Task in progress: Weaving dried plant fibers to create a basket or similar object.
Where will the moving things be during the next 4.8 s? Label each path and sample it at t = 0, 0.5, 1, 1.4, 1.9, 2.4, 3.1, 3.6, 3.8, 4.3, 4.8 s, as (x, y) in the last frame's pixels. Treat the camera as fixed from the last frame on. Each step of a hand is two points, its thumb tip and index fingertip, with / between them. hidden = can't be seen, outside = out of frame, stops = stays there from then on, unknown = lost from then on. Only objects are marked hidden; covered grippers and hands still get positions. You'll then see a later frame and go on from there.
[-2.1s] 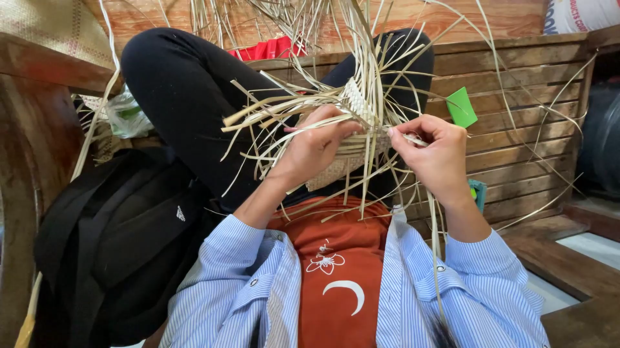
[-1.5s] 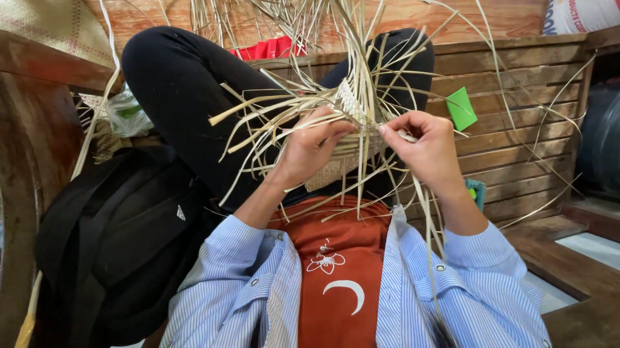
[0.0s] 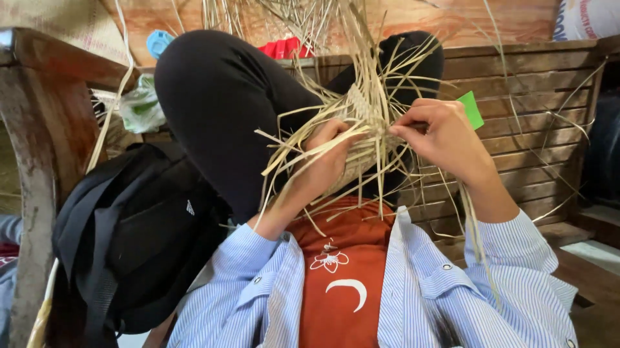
left hand: (361, 133)/(357, 136) (352, 137)/(362, 140) (351, 154)/(353, 145) (365, 141)/(357, 135) (339, 152)/(330, 153) (263, 133)/(267, 140) (299, 171)/(303, 177) (358, 134)/(350, 132) (351, 137)/(347, 132) (362, 132)/(361, 126) (360, 126)/(361, 119)
right hand: (394, 132)/(397, 132) (385, 130)/(386, 130) (385, 129)/(389, 122) (380, 126)/(390, 118) (371, 136)/(379, 113) (374, 129)/(385, 118) (383, 133)/(386, 125) (386, 130)/(387, 124) (388, 133)/(390, 125) (385, 130)/(399, 116) (382, 130)/(393, 119)

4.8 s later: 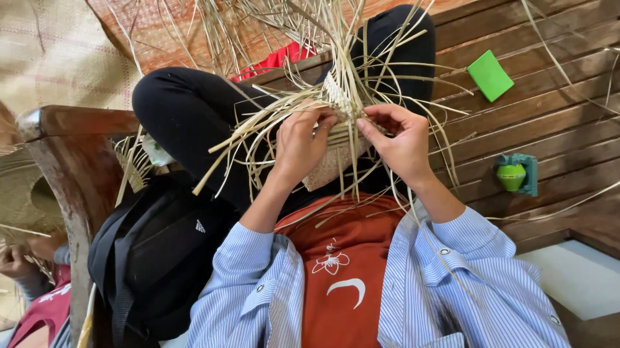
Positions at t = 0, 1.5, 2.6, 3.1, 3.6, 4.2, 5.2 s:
partly woven straw basket: (339, 130) (337, 132) (336, 134) (326, 141) (324, 142) (326, 136) (319, 136)
left hand: (337, 122)/(336, 115) (343, 119)/(340, 119) (332, 124)/(327, 119) (333, 139)/(328, 116) (316, 132)/(328, 136) (330, 120)/(335, 113) (292, 115)/(291, 109)
right hand: (354, 123)/(363, 110) (356, 119)/(354, 117) (364, 115)/(354, 111) (329, 145)/(334, 139) (334, 137)/(326, 125) (339, 115)/(328, 123) (325, 121)/(322, 123)

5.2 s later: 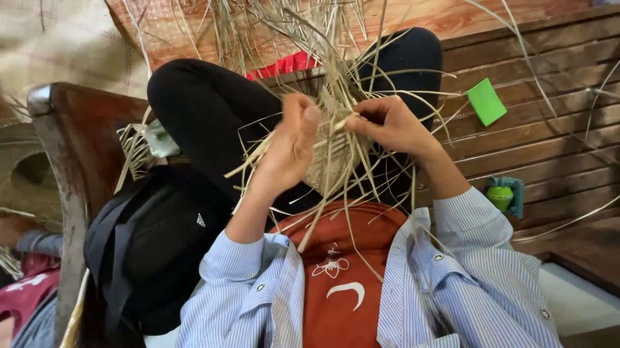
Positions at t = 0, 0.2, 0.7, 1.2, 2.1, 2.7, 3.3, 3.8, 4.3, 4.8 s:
partly woven straw basket: (335, 137) (333, 140) (335, 139) (338, 139) (354, 138) (349, 139) (342, 141) (340, 138) (341, 141) (344, 144)
left hand: (318, 112)/(313, 108) (314, 119)/(326, 123) (333, 123)/(336, 122) (345, 124)/(345, 122) (360, 127)/(362, 126) (361, 127)/(360, 125) (350, 138)/(346, 132) (351, 126)/(346, 123) (328, 136)/(327, 137) (325, 131)/(328, 133)
right hand: (344, 123)/(340, 125) (342, 131)/(338, 123) (351, 108)/(348, 114) (355, 110)/(352, 115) (392, 82)/(376, 69) (382, 126)/(377, 124) (368, 129)/(363, 132) (360, 120)/(359, 122) (357, 120)/(359, 112) (363, 129)/(367, 128)

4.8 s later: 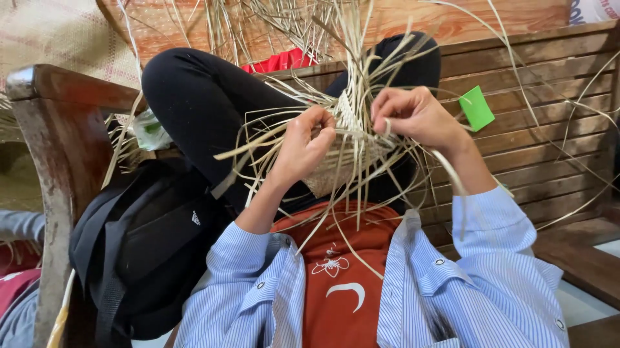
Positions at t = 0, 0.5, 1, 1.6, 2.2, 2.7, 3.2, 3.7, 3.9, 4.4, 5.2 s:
partly woven straw basket: (349, 143) (350, 142) (350, 142) (359, 145) (363, 149) (366, 144) (360, 142) (352, 141) (351, 141) (345, 139) (344, 138)
left hand: (330, 130)/(333, 131) (331, 134)/(328, 134) (330, 133)/(326, 132) (339, 144)/(329, 139) (395, 146)/(392, 149) (380, 127)/(374, 129) (366, 121)/(360, 119) (355, 132)/(348, 128) (349, 133)/(344, 128) (316, 131)/(314, 130) (346, 125)/(342, 118)
right hand: (369, 130)/(374, 129) (374, 124)/(378, 115) (379, 121)/(383, 121) (384, 130)/(386, 146) (394, 121)/(406, 156) (385, 118)/(385, 116) (375, 138)/(377, 115) (363, 127)/(371, 111) (366, 127)/(375, 106) (372, 122)/(375, 110) (357, 127)/(357, 117)

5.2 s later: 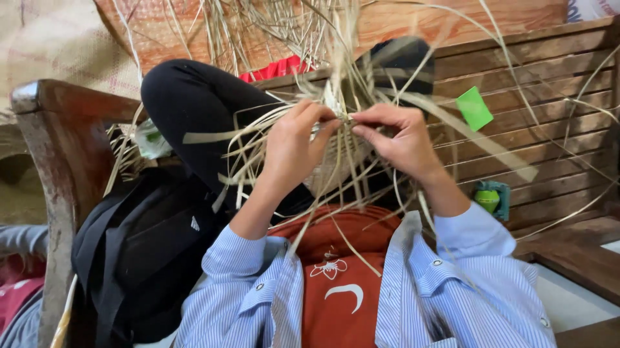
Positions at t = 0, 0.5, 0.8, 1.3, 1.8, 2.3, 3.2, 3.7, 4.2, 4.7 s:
left hand: (341, 125)/(337, 118) (345, 117)/(342, 114) (351, 119)/(350, 116) (356, 125)/(355, 121) (359, 121)/(354, 119) (361, 124)/(354, 123) (360, 129)/(352, 126) (377, 157)/(362, 160) (377, 157)/(372, 156) (378, 154)/(370, 154)
right hand: (352, 127)/(351, 116) (360, 120)/(357, 114) (363, 119)/(361, 119) (370, 116)/(366, 113) (372, 147)/(365, 140) (377, 153)/(368, 146) (367, 123)/(368, 117) (368, 121)/(369, 119) (364, 118)/(366, 116) (371, 127)/(368, 129)

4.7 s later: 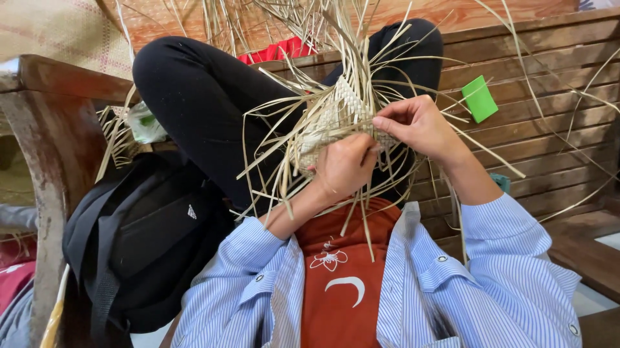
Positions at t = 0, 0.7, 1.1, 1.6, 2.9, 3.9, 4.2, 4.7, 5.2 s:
left hand: (379, 149)/(370, 149) (359, 125)/(354, 125) (350, 126)/(348, 124) (334, 125)/(345, 135) (355, 124)/(358, 125) (354, 122)/(356, 128) (352, 129)/(354, 121) (350, 121)/(356, 118) (343, 122)/(356, 119)
right hand: (372, 122)/(369, 124) (368, 131)/(370, 120) (369, 126)/(371, 123) (365, 122)/(366, 121) (370, 118)/(370, 120) (337, 119)/(348, 117) (316, 141)/(330, 136) (371, 120)/(376, 125) (371, 128)/(376, 132)

